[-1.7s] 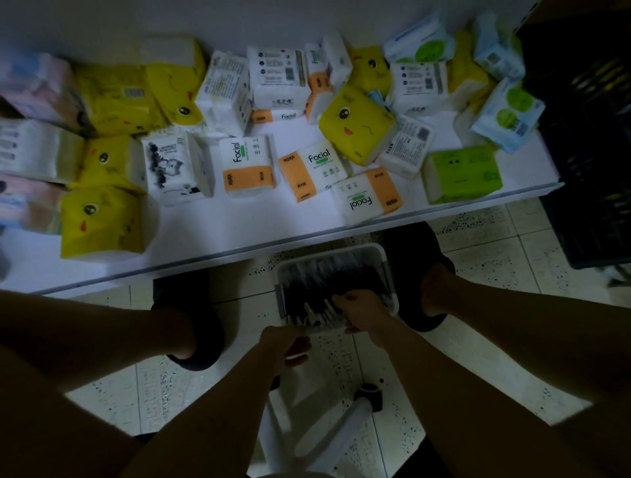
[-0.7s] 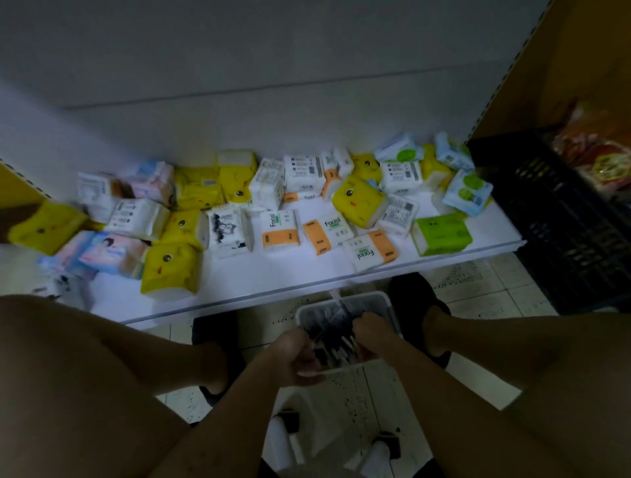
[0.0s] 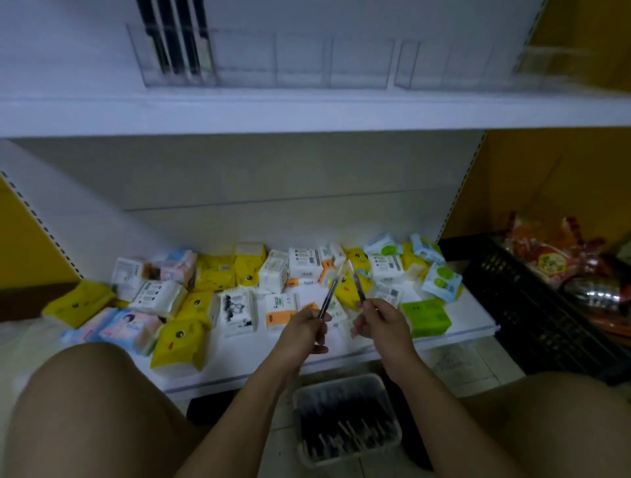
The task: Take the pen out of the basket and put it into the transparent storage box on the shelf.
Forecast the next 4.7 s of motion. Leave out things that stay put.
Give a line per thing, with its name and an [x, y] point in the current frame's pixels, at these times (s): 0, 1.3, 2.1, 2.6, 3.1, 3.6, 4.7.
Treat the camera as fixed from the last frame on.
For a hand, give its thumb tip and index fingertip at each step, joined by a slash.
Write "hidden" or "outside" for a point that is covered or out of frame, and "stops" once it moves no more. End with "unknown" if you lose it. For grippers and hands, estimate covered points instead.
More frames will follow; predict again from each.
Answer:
black pen with clear cap: [327, 299] outside outside outside outside outside outside
black pen with clear cap: [359, 289] outside outside outside outside outside outside
left hand: [316, 324]/[328, 324] outside outside outside outside outside outside
right hand: [365, 305]/[355, 310] outside outside outside outside outside outside

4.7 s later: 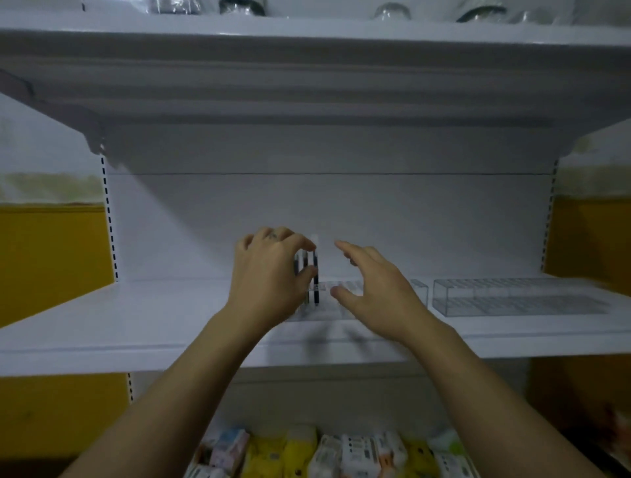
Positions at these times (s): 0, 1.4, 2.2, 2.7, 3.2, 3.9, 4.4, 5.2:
left hand: [318, 261]/[313, 242] outside outside outside outside outside outside outside
right hand: [329, 284]/[336, 234] outside outside outside outside outside outside outside

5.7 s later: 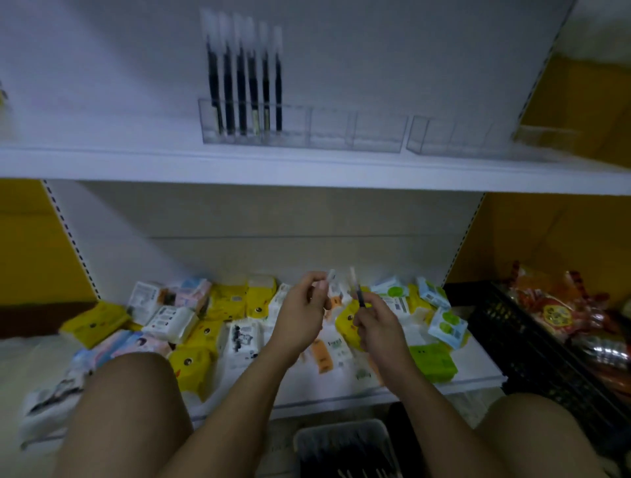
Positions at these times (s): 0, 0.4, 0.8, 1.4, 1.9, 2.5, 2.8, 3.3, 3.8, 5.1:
black pen with clear cap: [327, 284] [318, 229] [293, 118] outside [266, 27] [266, 68] [265, 78] [266, 74] [266, 74] hidden
black pen with clear cap: [359, 295] [361, 206] [343, 115] [298, 17] [286, 50] [280, 77] [281, 80] [281, 80] [281, 80] hidden
left hand: [325, 279]/[331, 282] [328, 192]/[327, 195] [307, 55]/[306, 29] outside outside [276, 14]/outside [275, 20]/[264, 8] [263, 33]/outside [308, 165]/[300, 135] [335, 451]/[331, 441]
right hand: [358, 306]/[347, 299] [355, 206]/[343, 209] [334, 81]/[348, 38] outside [276, 21]/outside [288, 73]/[278, 2] [290, 83]/[281, 5] [286, 73]/outside [326, 170]/[337, 110] [378, 457]/[378, 434]

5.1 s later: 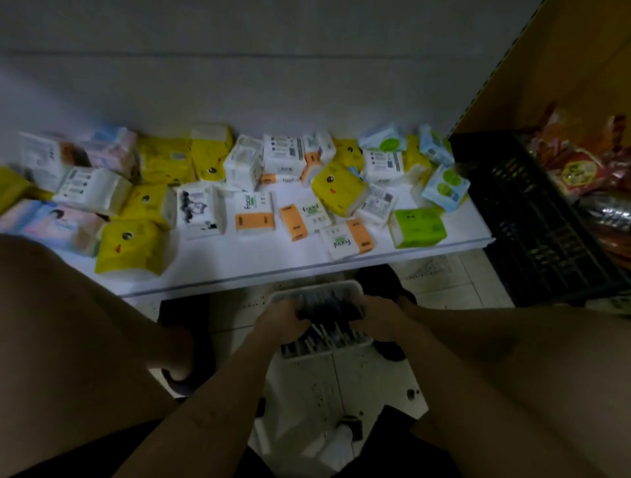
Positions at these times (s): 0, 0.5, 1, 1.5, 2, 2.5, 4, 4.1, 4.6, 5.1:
black pen with clear cap: hidden hidden hidden hidden hidden [341, 297] outside hidden hidden hidden
left hand: [307, 321]/[303, 311] [318, 343]/[315, 347] [340, 346]/[341, 348] [334, 345]/[332, 347] [327, 341]/[332, 345] [303, 328]/[312, 336] unknown

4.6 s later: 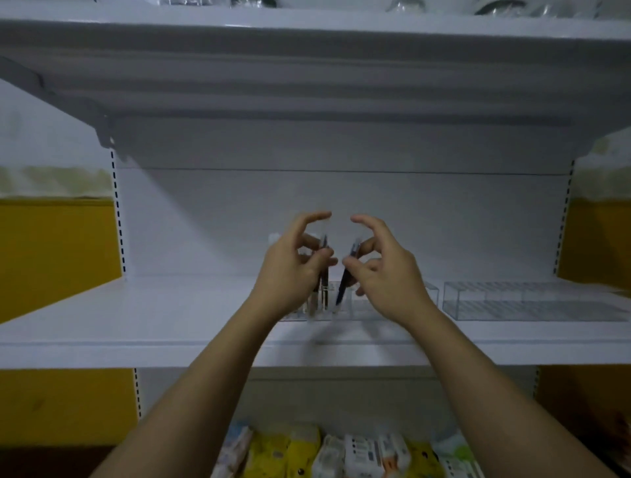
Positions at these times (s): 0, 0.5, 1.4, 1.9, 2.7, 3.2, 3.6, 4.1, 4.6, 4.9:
black pen with clear cap: [324, 268] [318, 242] [314, 277] stops
black pen with clear cap: [347, 271] [340, 245] [324, 276] stops
left hand: [331, 247]/[330, 211] [327, 227]/[322, 199] [319, 262]/[315, 230] [329, 291]/[326, 256] outside/[382, 463] outside outside outside outside outside
right hand: [344, 257]/[350, 214] [339, 225]/[349, 200] [327, 276]/[329, 222] [341, 297]/[345, 251] outside/[404, 461] outside outside outside outside outside

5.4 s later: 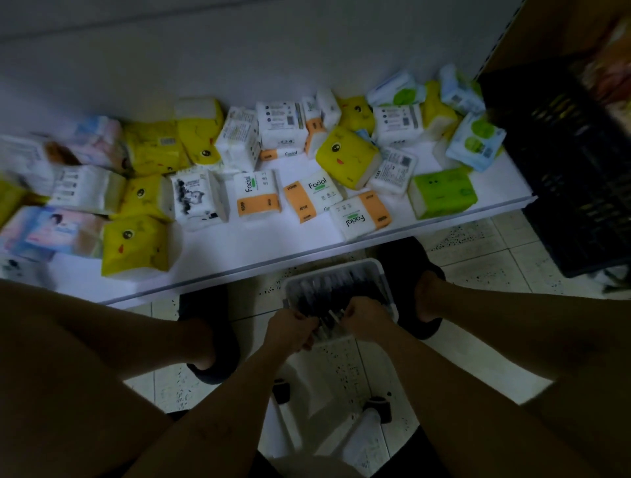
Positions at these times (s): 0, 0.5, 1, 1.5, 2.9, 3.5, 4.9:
black pen with clear cap: hidden [305, 295] [306, 245] [249, 73] hidden hidden hidden
black pen with clear cap: hidden [341, 286] [346, 232] [331, 52] hidden hidden hidden
left hand: [315, 320]/[312, 332] [296, 311]/[309, 312] [298, 259]/[314, 268] [218, 85]/[270, 135] unknown
right hand: [345, 322]/[354, 326] [359, 313]/[350, 317] [348, 249]/[332, 246] [347, 77]/[305, 110] unknown

